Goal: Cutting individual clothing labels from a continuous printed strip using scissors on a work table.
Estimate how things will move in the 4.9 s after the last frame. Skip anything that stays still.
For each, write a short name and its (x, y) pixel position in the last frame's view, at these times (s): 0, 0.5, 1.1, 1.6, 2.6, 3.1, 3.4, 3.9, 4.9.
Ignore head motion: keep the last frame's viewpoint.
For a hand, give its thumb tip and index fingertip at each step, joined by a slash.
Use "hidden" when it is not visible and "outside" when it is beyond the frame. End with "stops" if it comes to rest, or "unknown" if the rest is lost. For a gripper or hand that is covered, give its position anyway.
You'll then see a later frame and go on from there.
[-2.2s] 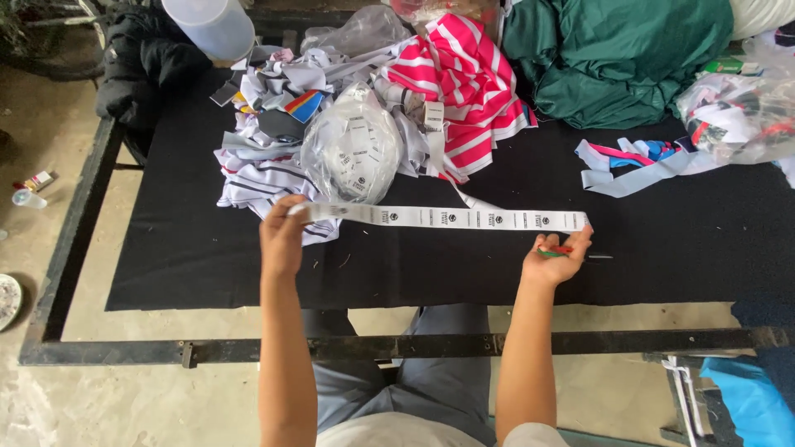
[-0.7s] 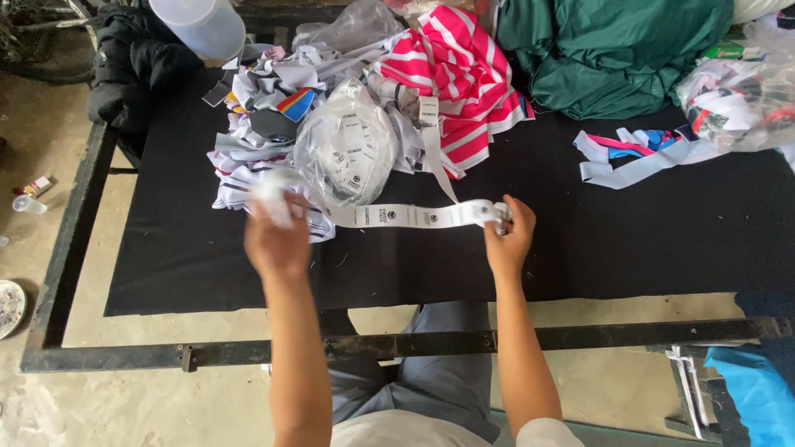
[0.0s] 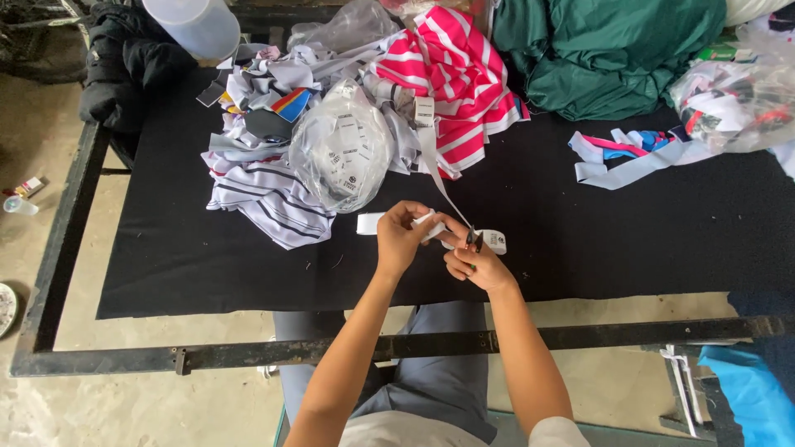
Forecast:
white printed label strip: (445, 235) (444, 222) (409, 224) (430, 225) (420, 224) stops
small red and green thread scissors: (473, 241) (501, 231) (543, 233) (471, 213) (397, 265) (406, 259) (411, 257) (414, 247) (415, 258)
left hand: (442, 218)/(429, 213) (429, 242)/(420, 236) (241, 228)/(240, 226) (383, 221)/(378, 208) (386, 237)/(383, 221) (375, 237)/(372, 213) (383, 240)/(379, 216) (388, 243)/(383, 224) (400, 267)/(407, 247)
right hand: (454, 251)/(436, 213) (495, 225)/(474, 197) (555, 212)/(547, 194) (471, 213)/(470, 195) (392, 262)/(393, 265) (396, 261)/(394, 246) (399, 255)/(400, 259) (409, 262)/(412, 244) (415, 259)/(419, 263)

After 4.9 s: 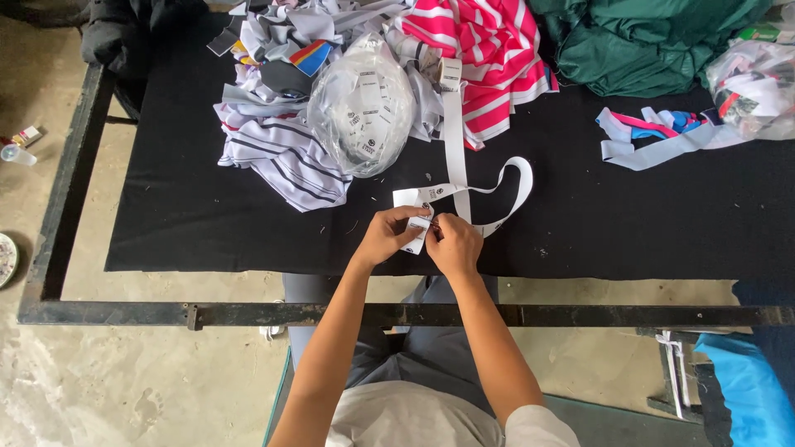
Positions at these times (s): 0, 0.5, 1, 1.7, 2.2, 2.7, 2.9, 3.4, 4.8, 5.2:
left hand: (421, 233)/(430, 212) (422, 232)/(431, 212) (420, 232)/(431, 212) (422, 231)/(430, 211) (421, 232)/(430, 211) (420, 232)/(430, 212) (421, 232)/(431, 212) (423, 232)/(432, 212) (423, 232)/(426, 197) (423, 237)/(427, 203)

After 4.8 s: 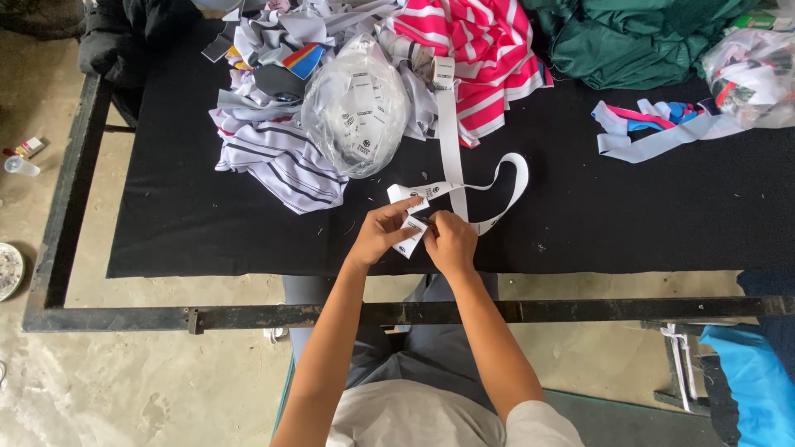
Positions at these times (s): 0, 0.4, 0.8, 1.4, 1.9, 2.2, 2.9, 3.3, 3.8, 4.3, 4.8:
white printed label strip: (441, 189) (441, 189) (441, 187) (441, 187) (439, 187) (438, 189) (418, 192) (408, 194) (430, 194) (445, 180) (443, 181)
small red and green thread scissors: (429, 221) (426, 217) (426, 218) (426, 219) (443, 216) (438, 214) (388, 86) (439, 179) (456, 201) (439, 213) (441, 208)
left hand: (418, 231)/(421, 196) (419, 236)/(421, 201) (416, 235)/(419, 199) (417, 236)/(419, 198) (420, 231)/(414, 192) (414, 220)/(405, 187) (400, 214)/(404, 183) (396, 209)/(405, 177) (398, 206)/(394, 188) (408, 205)/(405, 208) (410, 207)/(410, 215)
right hand: (433, 224)/(435, 228) (431, 229)/(433, 225) (430, 226)/(432, 226) (426, 220)/(432, 227) (429, 214)/(436, 198) (416, 217)/(418, 213) (379, 91)/(389, 82) (420, 181)/(419, 183) (440, 199)/(441, 197) (416, 208)/(418, 201) (420, 203)/(422, 196)

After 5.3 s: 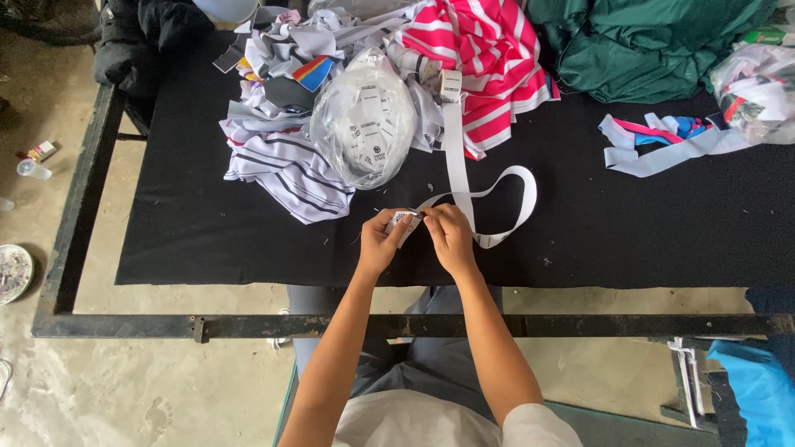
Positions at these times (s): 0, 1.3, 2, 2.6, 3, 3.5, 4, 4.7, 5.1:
white printed label strip: (447, 195) (448, 194) (448, 193) (448, 194) (449, 193) (453, 193) (452, 196) (436, 183) (419, 181)
small red and green thread scissors: (420, 215) (419, 217) (419, 216) (423, 219) (420, 218) (422, 240) (429, 238) (433, 266) (437, 254)
left hand: (412, 213)/(412, 224) (415, 219)/(416, 225) (415, 219)/(417, 224) (412, 217)/(416, 229) (408, 215)/(410, 225) (414, 220)/(407, 235) (424, 227)/(416, 236) (370, 201)/(369, 198) (319, 213)/(342, 186)
right hand: (427, 215)/(421, 211) (424, 215)/(420, 213) (423, 215)/(420, 217) (429, 212)/(422, 219) (428, 218)/(420, 222) (395, 238)/(410, 224) (419, 229)/(419, 232) (423, 238)/(427, 250) (448, 233)/(450, 238)

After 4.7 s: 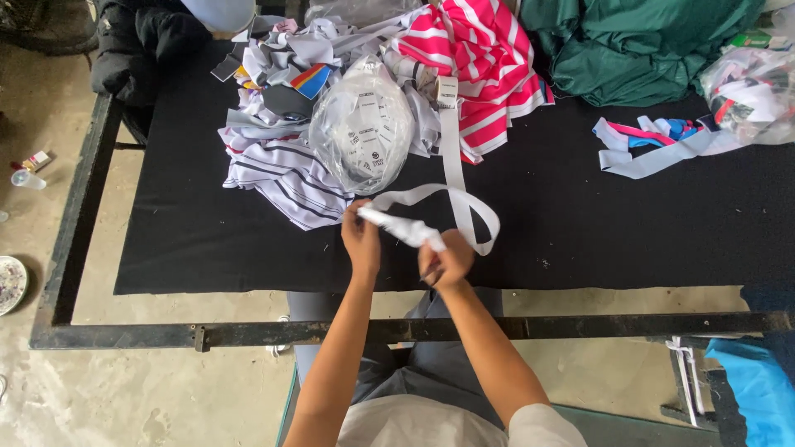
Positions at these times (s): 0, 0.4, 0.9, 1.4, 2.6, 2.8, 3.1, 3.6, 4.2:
white printed label strip: (435, 189) (418, 187) (426, 191) (424, 215) (422, 229) (416, 228) (418, 230) (419, 232) (417, 213)
small red and green thread scissors: (434, 272) (437, 259) (482, 226) (462, 234) (429, 244) (432, 244) (433, 241) (434, 240) (419, 244)
left hand: (370, 208)/(369, 205) (319, 220)/(341, 193) (395, 214)/(396, 210) (394, 224)/(389, 246) (423, 233)/(425, 219) (422, 231)/(416, 218) (413, 227)/(412, 217) (414, 229)/(413, 223) (383, 213)/(390, 223)
right hand: (423, 244)/(427, 255) (448, 238)/(450, 243) (481, 215)/(482, 217) (463, 221)/(465, 228) (418, 227)/(420, 230) (423, 227)/(422, 230) (428, 229)/(425, 226) (431, 231)/(423, 219) (409, 240)/(408, 214)

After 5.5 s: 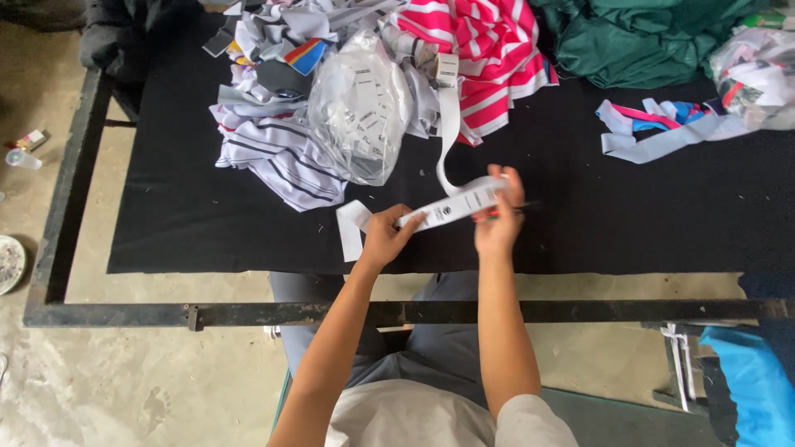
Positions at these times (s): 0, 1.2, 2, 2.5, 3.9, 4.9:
white printed label strip: (457, 206) (449, 202) (449, 218) (423, 198) (446, 205) (460, 211)
small red and green thread scissors: (507, 210) (516, 219) (431, 228) (463, 216) (426, 231) (434, 239)
left hand: (422, 217)/(416, 223) (389, 195)/(389, 207) (385, 195)/(390, 209) (410, 207)/(406, 205) (410, 200)/(410, 203) (417, 218)/(423, 222)
right hand: (495, 191)/(507, 170) (510, 197)/(520, 180) (403, 235)/(401, 195) (439, 211)/(433, 174) (406, 228)/(419, 217) (419, 231)/(441, 205)

